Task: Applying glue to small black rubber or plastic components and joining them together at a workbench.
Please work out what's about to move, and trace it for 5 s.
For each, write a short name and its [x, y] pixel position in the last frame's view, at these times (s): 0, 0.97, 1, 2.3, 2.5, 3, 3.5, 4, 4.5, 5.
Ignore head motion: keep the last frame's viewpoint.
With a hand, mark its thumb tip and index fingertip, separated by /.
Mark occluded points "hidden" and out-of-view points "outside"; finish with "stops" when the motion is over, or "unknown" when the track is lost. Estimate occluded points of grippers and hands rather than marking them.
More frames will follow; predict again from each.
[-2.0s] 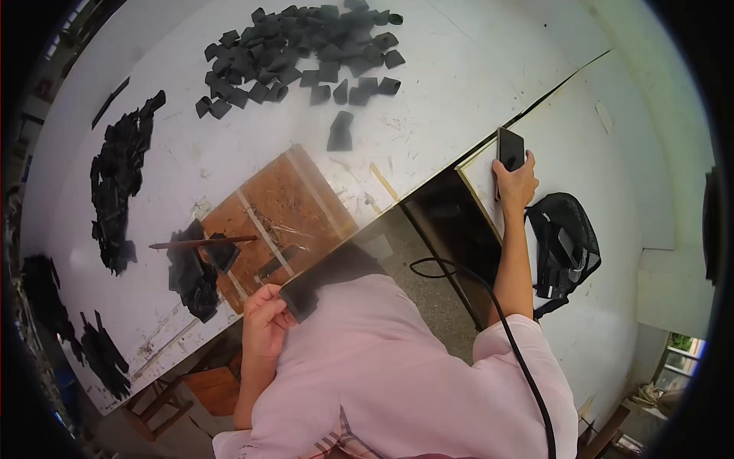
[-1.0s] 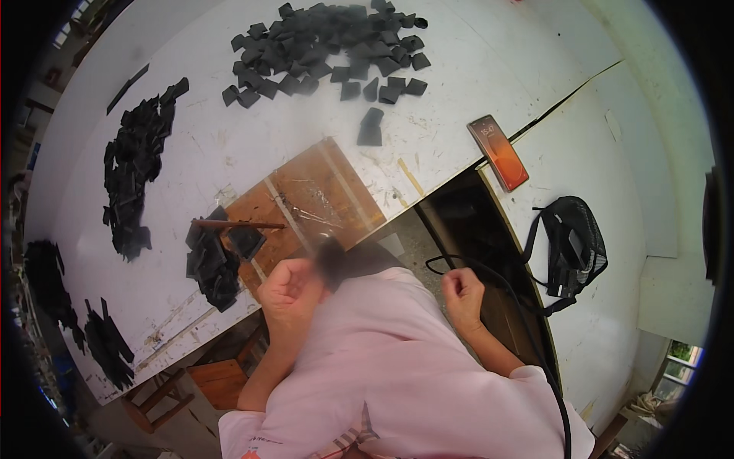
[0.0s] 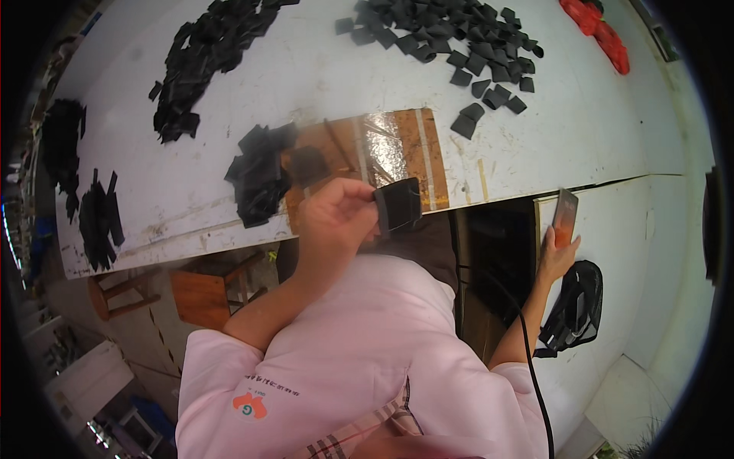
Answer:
smartphone: [564, 218] [557, 235] stops
small black sleeve piece: [399, 207] [358, 173] [355, 174] [339, 149] [341, 147] [308, 133] [324, 141] outside hidden hidden
small black sleeve piece: hidden hidden hidden hidden hidden hidden hidden hidden [309, 157] [341, 202]
left hand: [373, 202]/[375, 200] [354, 199]/[352, 193] [353, 199]/[352, 193] [309, 143]/[317, 129] [322, 150]/[324, 125] [276, 131]/[287, 123] [320, 148]/[323, 135] [320, 168]/[304, 152] [309, 168]/[304, 166] [331, 179]/[331, 187]
right hand: [551, 228]/[577, 236] [363, 210]/[369, 186] [362, 207]/[368, 183] [340, 117]/[350, 143] [343, 128]/[351, 145] [329, 157]/[333, 121] [355, 158]/[349, 140] [401, 47]/[391, 63] [361, 196]/[362, 197] [348, 184]/[349, 187]

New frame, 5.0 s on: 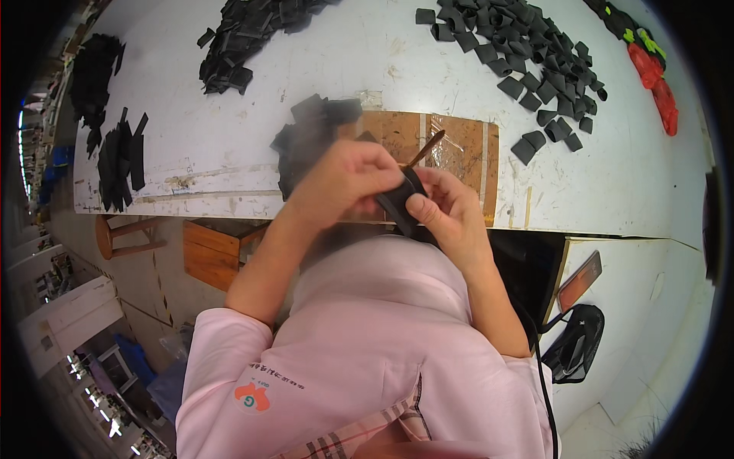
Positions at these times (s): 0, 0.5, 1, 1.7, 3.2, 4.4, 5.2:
small black sleeve piece: [401, 201] [433, 194] [424, 172] [427, 167] [411, 144] hidden hidden
small black sleeve piece: [366, 140] [366, 140] [366, 140] [366, 140] hidden hidden [420, 164]
left hand: [397, 175]/[394, 183] [418, 193]/[419, 188] [412, 178]/[411, 177] [401, 142]/[426, 125] [392, 138]/[398, 128] [378, 162]/[374, 151] [412, 169]/[411, 166]
right hand: [414, 186]/[411, 187] [446, 172]/[436, 182] [432, 187]/[434, 180] [459, 129]/[451, 155] [426, 156]/[434, 145] [495, 118]/[484, 121] [431, 174]/[434, 170]

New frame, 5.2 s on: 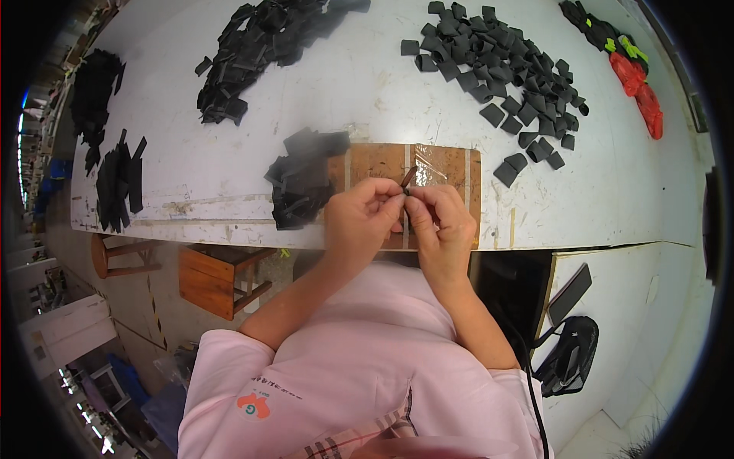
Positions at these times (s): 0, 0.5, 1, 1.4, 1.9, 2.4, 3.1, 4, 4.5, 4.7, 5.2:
small black sleeve piece: [406, 192] [403, 208] [425, 224] [421, 226] [421, 227] [420, 228] [408, 201] [400, 211] [401, 180] [405, 173] [393, 169]
left hand: [397, 197]/[396, 194] [389, 197]/[394, 193] [398, 215]/[402, 212] [403, 219]/[406, 219] [399, 223]/[406, 222] [397, 224]/[403, 224] [402, 216]/[400, 216] [391, 206]/[390, 200] [375, 169]/[383, 154] [381, 175]/[391, 145] [368, 157]/[371, 154]
right hand: [415, 201]/[418, 198] [417, 196]/[420, 181] [430, 205]/[420, 182] [428, 207]/[421, 184] [426, 207]/[419, 185] [422, 210]/[417, 186] [412, 221]/[417, 209] [419, 210]/[415, 211] [418, 159]/[415, 182] [418, 155]/[415, 173] [401, 191]/[416, 168]

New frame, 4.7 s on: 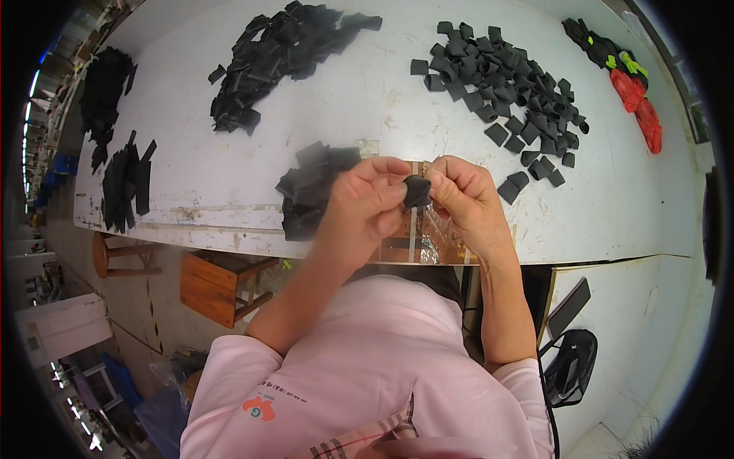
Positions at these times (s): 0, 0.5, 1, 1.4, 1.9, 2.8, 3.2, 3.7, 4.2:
small black sleeve piece: [345, 157] [345, 157] [345, 157] [345, 157] [345, 157] [382, 165] [399, 222] [403, 243] [404, 242]
left hand: [394, 191]/[404, 163] [385, 174]/[388, 171] [376, 182]/[380, 182] [393, 180]/[398, 167] [411, 194]/[409, 181] [364, 169]/[369, 168] [367, 215]/[388, 209] [401, 238]/[402, 234] [392, 242]/[392, 238]
right hand: [430, 174]/[426, 190] [413, 207]/[429, 186] [422, 207]/[428, 192] [425, 198]/[433, 184] [426, 198]/[431, 187] [416, 243]/[413, 240] [418, 230]/[419, 228] [438, 232]/[427, 221] [430, 235]/[420, 228]

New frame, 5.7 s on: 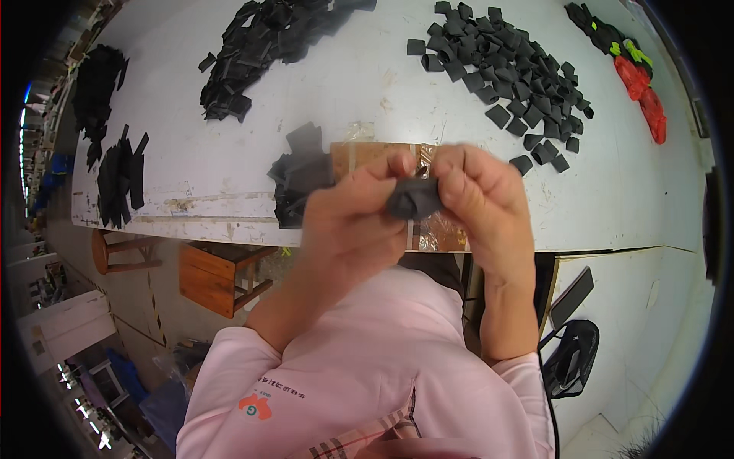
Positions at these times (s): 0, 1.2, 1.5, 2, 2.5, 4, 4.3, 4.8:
small black sleeve piece: [414, 199] [424, 181] [397, 167] [415, 175] [411, 176] hidden hidden hidden
small black sleeve piece: hidden hidden hidden hidden hidden [393, 216] [408, 209] [408, 213]
left hand: [388, 180]/[403, 161] [419, 172]/[423, 155] [362, 156]/[373, 147] [416, 176]/[420, 159] [403, 174]/[407, 168] [374, 206]/[384, 197] [377, 204]/[384, 193] [386, 211]/[388, 212]
right hand: [444, 164]/[433, 182] [427, 183]/[441, 160] [416, 188]/[427, 168] [425, 193]/[427, 171] [420, 191]/[423, 176] [407, 201]/[383, 208] [416, 206]/[407, 207] [411, 212]/[410, 216]

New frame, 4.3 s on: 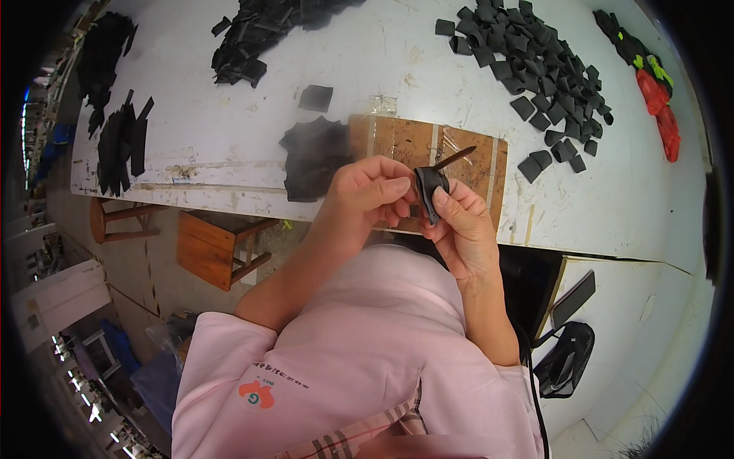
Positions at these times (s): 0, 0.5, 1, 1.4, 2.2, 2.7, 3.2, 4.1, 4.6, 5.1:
small black sleeve piece: [431, 192] [430, 195] [435, 197] [430, 186] [452, 189] [460, 196] [441, 182] [452, 171] [436, 160] [449, 154]
left hand: [401, 183]/[407, 173] [407, 191]/[408, 192] [412, 192]/[412, 190] [411, 199]/[410, 193] [445, 198]/[449, 180] [420, 188]/[424, 177] [408, 167]/[435, 146] [446, 161]/[456, 150] [410, 151]/[416, 138] [411, 141]/[408, 134]
right hand: [439, 190]/[429, 189] [434, 195]/[431, 199] [436, 196]/[433, 199] [442, 195]/[458, 177] [459, 193]/[456, 188] [485, 183]/[466, 192] [479, 168]/[464, 191] [445, 187]/[468, 151] [458, 169]/[459, 157] [463, 162]/[471, 158]

